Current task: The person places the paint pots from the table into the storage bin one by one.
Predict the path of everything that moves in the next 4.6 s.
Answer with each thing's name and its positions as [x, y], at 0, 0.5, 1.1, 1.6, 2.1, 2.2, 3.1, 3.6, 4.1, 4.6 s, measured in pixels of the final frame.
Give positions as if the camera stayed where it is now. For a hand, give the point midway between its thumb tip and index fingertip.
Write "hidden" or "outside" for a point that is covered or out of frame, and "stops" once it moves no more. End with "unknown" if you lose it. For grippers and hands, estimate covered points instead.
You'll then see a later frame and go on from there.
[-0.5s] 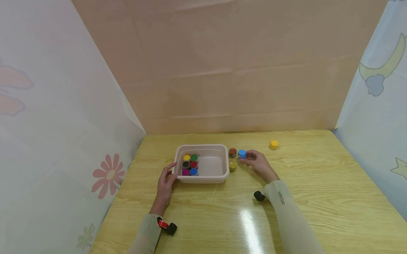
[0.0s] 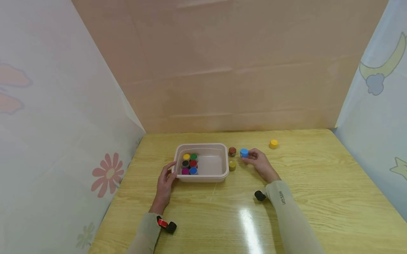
light blue paint pot: [244, 153] [244, 152] [242, 152] [237, 146] [226, 145] [222, 146] [202, 148] [199, 152] [201, 155] [203, 157]
right hand: [248, 157] [248, 155] [247, 152] [243, 146] [231, 145] [227, 145] [204, 148] [202, 152] [203, 154] [204, 157]

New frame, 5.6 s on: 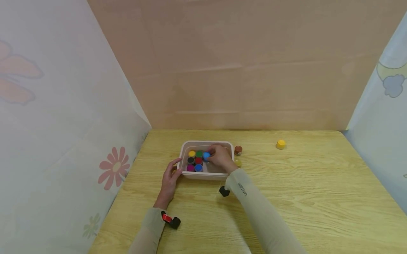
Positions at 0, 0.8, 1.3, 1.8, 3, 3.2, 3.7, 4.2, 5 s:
ochre paint pot: [238, 164] [238, 164] [238, 164] [237, 164] [240, 160] [240, 156] [242, 153] [240, 148] [239, 145]
right hand: [209, 156] [225, 143] [242, 154] [239, 165] [242, 161] [242, 158] [244, 153] [241, 149] [241, 146]

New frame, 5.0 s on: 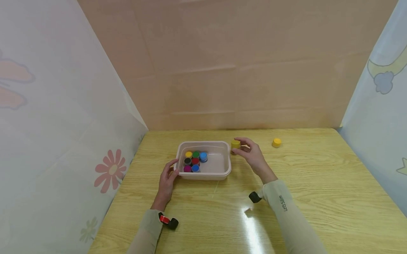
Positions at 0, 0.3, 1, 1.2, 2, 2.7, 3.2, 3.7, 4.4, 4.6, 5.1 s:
ochre paint pot: [235, 145] [234, 144] [232, 145] [231, 145] [228, 145] [218, 148] [205, 152] [200, 154] [202, 159] stops
right hand: [237, 145] [237, 144] [236, 143] [236, 144] [232, 146] [222, 147] [208, 151] [203, 154] [203, 159] stops

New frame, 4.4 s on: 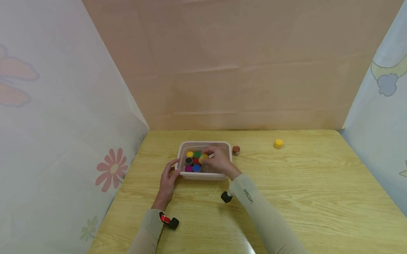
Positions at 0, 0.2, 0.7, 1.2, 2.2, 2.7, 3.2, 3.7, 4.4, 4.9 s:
right hand: [204, 159] [204, 160] [205, 161] [206, 161] [206, 162] [206, 161] [207, 158] [222, 145] [239, 146] [239, 152]

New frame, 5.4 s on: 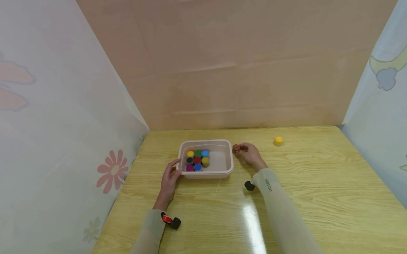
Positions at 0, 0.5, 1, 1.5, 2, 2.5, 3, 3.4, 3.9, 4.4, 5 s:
brown paint pot: [236, 148] [237, 148] [238, 147] [240, 143] [240, 139] [239, 138] [236, 138] [229, 141] [219, 148] [211, 154] [205, 162]
right hand: [240, 151] [241, 152] [242, 150] [244, 145] [244, 140] [243, 139] [240, 139] [233, 140] [223, 148] [216, 154] [207, 162]

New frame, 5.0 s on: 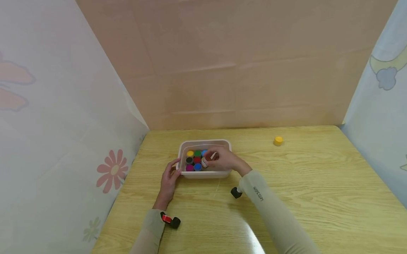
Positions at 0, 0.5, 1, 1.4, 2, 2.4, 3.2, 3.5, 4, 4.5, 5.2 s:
right hand: [207, 162] [206, 167] [207, 168] [206, 168] [207, 167] [213, 156] [271, 130] [283, 132] [284, 139] [282, 143] [283, 144]

